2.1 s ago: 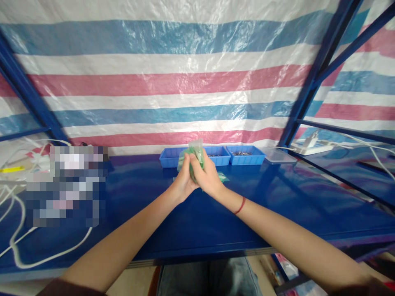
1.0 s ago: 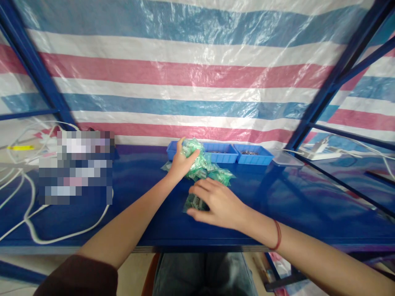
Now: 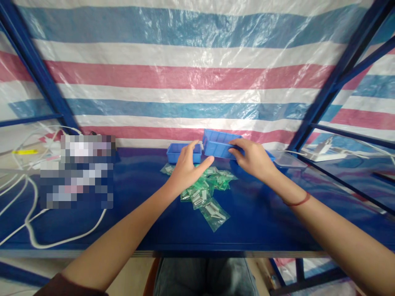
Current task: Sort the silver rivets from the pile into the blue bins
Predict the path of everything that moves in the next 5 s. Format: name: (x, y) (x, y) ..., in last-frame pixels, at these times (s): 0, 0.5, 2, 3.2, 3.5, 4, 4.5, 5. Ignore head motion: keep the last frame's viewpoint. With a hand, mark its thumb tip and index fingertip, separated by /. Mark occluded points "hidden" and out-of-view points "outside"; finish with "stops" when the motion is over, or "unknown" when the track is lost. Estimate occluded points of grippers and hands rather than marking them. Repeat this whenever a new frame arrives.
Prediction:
blue plastic bin: (221, 144) (243, 140) (219, 159) (221, 138) (216, 152) (218, 153) stops
blue plastic bin: (267, 158) (267, 158) (267, 158) (267, 158) (267, 158) (267, 158) (255, 154) (264, 153)
left hand: (211, 161)/(202, 144) (231, 155)/(222, 146) (206, 169)/(208, 172) (195, 154)/(193, 148) (181, 154)/(181, 153) (190, 154)/(191, 154) (194, 155)/(196, 149) (206, 156)/(204, 148)

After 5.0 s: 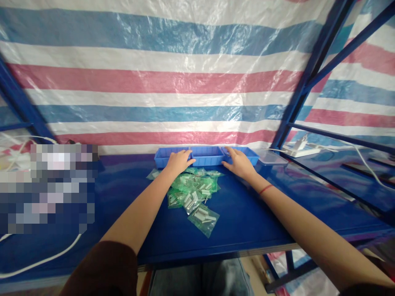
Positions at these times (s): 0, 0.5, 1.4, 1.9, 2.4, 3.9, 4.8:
bunch of small green plastic bags: (191, 188) (191, 188) (191, 188) (194, 187) (191, 193) (191, 205) (191, 205)
blue plastic bin: (242, 155) (242, 156) (240, 156) hidden hidden (202, 158) (210, 155)
heap of silver rivets: (238, 155) (238, 155) (238, 155) hidden hidden (203, 181) (211, 182)
left hand: (195, 160)/(192, 153) (194, 160)/(193, 153) (204, 173)/(202, 161) (211, 188)/(205, 179) (183, 161)/(186, 169) (208, 185)/(209, 176) (210, 189)/(212, 179)
right hand: (223, 162)/(225, 149) (226, 161)/(227, 155) (245, 149)/(251, 147) unknown

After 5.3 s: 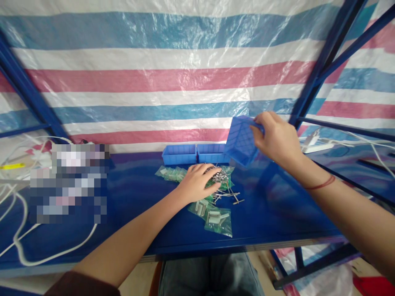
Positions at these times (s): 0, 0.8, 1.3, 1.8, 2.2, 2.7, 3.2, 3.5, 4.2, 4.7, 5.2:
bunch of small green plastic bags: (204, 203) (204, 203) (204, 203) (204, 203) (206, 188) (202, 188) (199, 185) (197, 183) (200, 185) stops
blue plastic bin: (243, 141) (244, 152) (245, 150) (246, 152) stops
heap of silver rivets: (221, 181) (221, 181) (221, 181) (221, 181) (216, 173) (211, 172) (209, 177) (216, 181) (216, 181) (212, 177) (216, 183)
single silver rivet: (239, 201) (239, 201) (239, 201) (239, 201) (239, 201) (239, 201) (239, 201) (239, 201) (241, 189) hidden hidden
left hand: (219, 184)/(222, 170) (203, 156)/(201, 154) (201, 157)/(200, 156) (201, 158)/(200, 157) (211, 182)/(210, 160) (206, 173)/(207, 167) (197, 161)/(194, 149) (223, 203)/(220, 177) (208, 196)/(210, 182) (192, 200)/(190, 173) (202, 193)/(198, 171)
right hand: (255, 129)/(254, 127) (259, 149)/(262, 151) (230, 157)/(229, 148) (230, 158)/(229, 149) (218, 186)/(213, 164) (213, 174)/(208, 168) (202, 168)/(196, 164) (237, 179)/(230, 169) (242, 191)/(238, 191) (216, 170)/(215, 165) (200, 180)/(199, 169)

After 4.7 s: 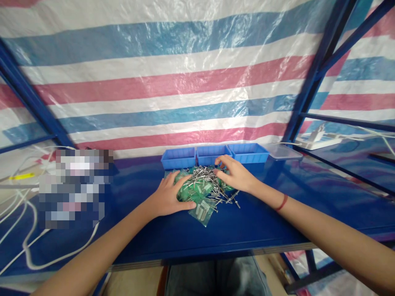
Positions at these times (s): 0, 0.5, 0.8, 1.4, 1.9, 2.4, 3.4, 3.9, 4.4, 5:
bunch of small green plastic bags: (196, 189) (200, 189) (203, 186) (205, 191) (204, 192) (206, 193) (204, 192) (205, 192) (209, 192) (215, 193)
heap of silver rivets: (211, 180) (215, 185) (219, 188) (211, 186) (217, 189) (218, 197) (215, 197) (216, 199) (220, 188) (224, 188)
left hand: (193, 204)/(190, 176) (202, 196)/(198, 174) (202, 190)/(198, 175) (203, 188)/(193, 165) (218, 231)/(216, 194) (216, 224)/(217, 202) (201, 204)/(181, 172) (200, 198)/(179, 170) (207, 200)/(196, 173) (204, 179)/(202, 169)
right hand: (216, 172)/(215, 167) (200, 183)/(200, 172) (205, 169)/(207, 170) (199, 166)/(190, 161) (204, 185)/(199, 174) (206, 180)/(203, 178) (175, 154)/(181, 166) (175, 163)/(183, 175) unknown

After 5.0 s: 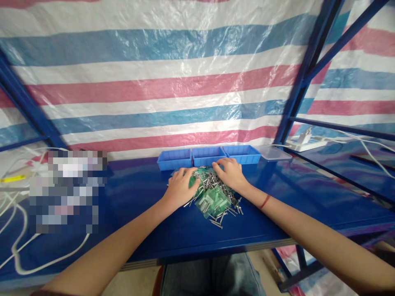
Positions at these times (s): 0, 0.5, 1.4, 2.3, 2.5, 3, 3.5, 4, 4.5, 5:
heap of silver rivets: (217, 187) (217, 197) stops
small green plastic bag: hidden (195, 175) (193, 166) (197, 159) (195, 164) (186, 152) hidden hidden hidden hidden
left hand: (199, 180)/(197, 170) (201, 182)/(199, 166) (195, 167)/(195, 165) (191, 162)/(191, 161) (191, 165)/(193, 161) (183, 156)/(182, 151) (177, 162)/(178, 160) (175, 163)/(178, 160) (174, 162)/(178, 160) (163, 154)/(165, 149)
right hand: (213, 164)/(214, 168) (207, 173)/(200, 170) (201, 163)/(197, 162) (207, 157)/(201, 152) (204, 154)/(198, 160) (197, 165)/(196, 155) (201, 166)/(197, 161) (221, 159)/(218, 157) (221, 160)/(217, 156) (166, 198)/(162, 193)

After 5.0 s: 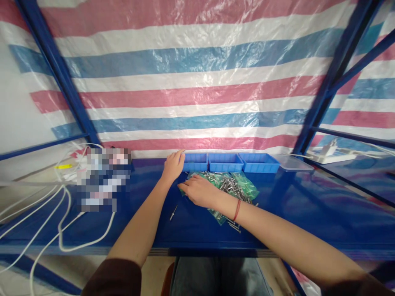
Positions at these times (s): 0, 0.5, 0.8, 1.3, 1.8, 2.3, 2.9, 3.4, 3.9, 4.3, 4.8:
small green plastic bag: (185, 190) (202, 164) (191, 158) (192, 158) (205, 164) (210, 160) (212, 161) (198, 153) hidden hidden hidden
small green plastic bag: hidden hidden hidden hidden hidden hidden hidden hidden (247, 187) (246, 183) (222, 172)
single silver rivet: (173, 213) (173, 213) (172, 216) (191, 182) hidden hidden hidden hidden hidden hidden hidden
left hand: (183, 156)/(185, 151) (201, 162)/(204, 160) (190, 156)/(190, 156) (192, 158)/(192, 157) (204, 162)/(205, 161) (209, 162)/(206, 150) (211, 167)/(212, 160) (197, 155)/(199, 154) (201, 164)/(199, 160) (208, 171)/(210, 169) (221, 175)/(219, 167)
right hand: (186, 195)/(182, 191) (208, 161)/(203, 157) (174, 212)/(169, 209) (197, 184)/(193, 185) (210, 159)/(209, 173) (214, 158)/(216, 165) (217, 155)/(217, 165) (210, 166)/(208, 156) (238, 173)/(237, 176) (246, 179)/(241, 176) (226, 164)/(223, 160)

